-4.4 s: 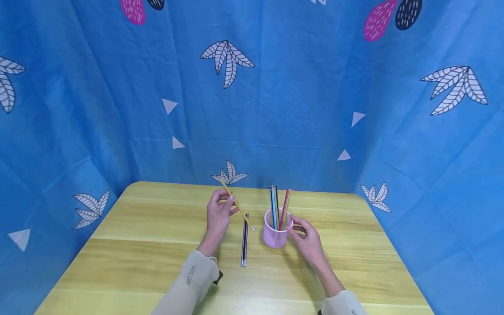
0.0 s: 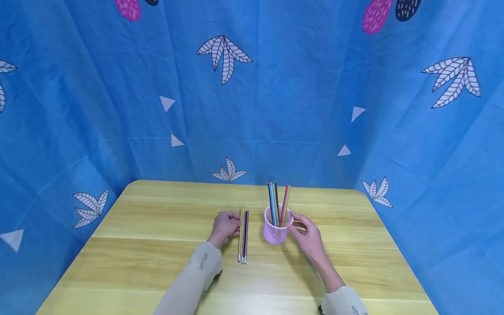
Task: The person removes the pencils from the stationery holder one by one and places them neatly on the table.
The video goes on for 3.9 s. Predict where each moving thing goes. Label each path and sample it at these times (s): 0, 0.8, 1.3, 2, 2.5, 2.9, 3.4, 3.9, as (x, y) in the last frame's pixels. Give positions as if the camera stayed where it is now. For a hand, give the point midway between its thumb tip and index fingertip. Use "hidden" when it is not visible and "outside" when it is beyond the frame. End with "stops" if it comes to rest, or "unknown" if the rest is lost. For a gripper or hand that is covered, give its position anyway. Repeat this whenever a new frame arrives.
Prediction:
left hand: (243, 220) (245, 221) (245, 222) (245, 222) (245, 223) (244, 223) (244, 221) (253, 207)

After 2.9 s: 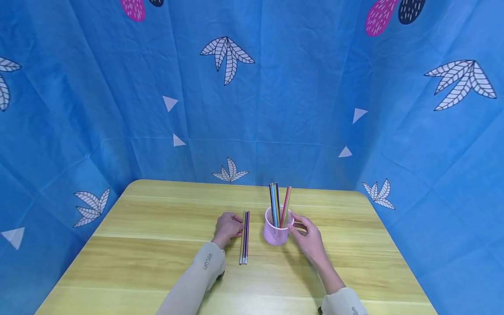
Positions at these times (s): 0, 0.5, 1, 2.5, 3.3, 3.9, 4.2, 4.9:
dark navy pencil: (272, 211) (272, 211) (272, 211) (273, 212) (267, 207) (266, 204) (265, 201) (259, 200)
left hand: (245, 224) (245, 222) (254, 207) (274, 203) (266, 195) (263, 193) (262, 191) (257, 190)

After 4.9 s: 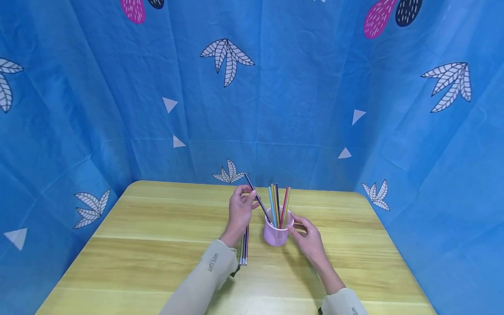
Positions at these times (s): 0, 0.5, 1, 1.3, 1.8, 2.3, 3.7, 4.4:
dark navy pencil: (259, 200) (252, 196) (248, 200) (246, 203) (241, 208) (239, 214) (237, 231) (239, 234)
left hand: (256, 190) (249, 187) (246, 189) (244, 191) (240, 196) (240, 201) (240, 216) (242, 220)

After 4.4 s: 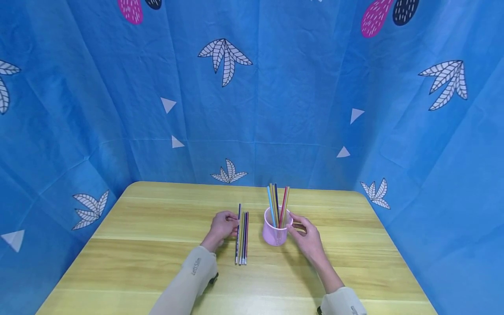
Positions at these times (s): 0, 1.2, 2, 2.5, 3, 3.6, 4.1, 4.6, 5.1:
left hand: (241, 220) (243, 224) (243, 224) (243, 224) (244, 224) (243, 224) (243, 223) (244, 214) (256, 205)

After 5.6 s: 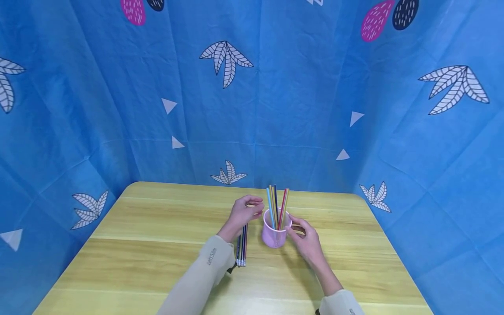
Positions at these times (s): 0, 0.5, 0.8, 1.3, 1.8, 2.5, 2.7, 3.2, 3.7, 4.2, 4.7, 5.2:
light blue pencil: (272, 214) (272, 214) (272, 214) (271, 215) (269, 211) (266, 206) (266, 204) (264, 201) (260, 199) (254, 193) (245, 193) (239, 195)
left hand: (264, 202) (268, 201) (270, 200) (272, 201) (268, 197) (263, 191) (262, 190) (259, 188) (254, 185) (247, 181) (239, 179) (233, 181)

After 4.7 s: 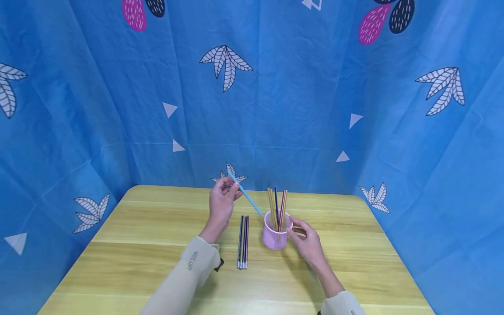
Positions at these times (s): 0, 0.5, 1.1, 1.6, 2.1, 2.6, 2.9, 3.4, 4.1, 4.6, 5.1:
light blue pencil: (246, 195) (239, 197) (235, 204) (233, 212) (233, 220) (232, 228) (232, 231) (234, 233) (236, 237) stops
left hand: (240, 182) (234, 184) (232, 189) (231, 195) (233, 201) (234, 208) (234, 210) (236, 214) (239, 217) stops

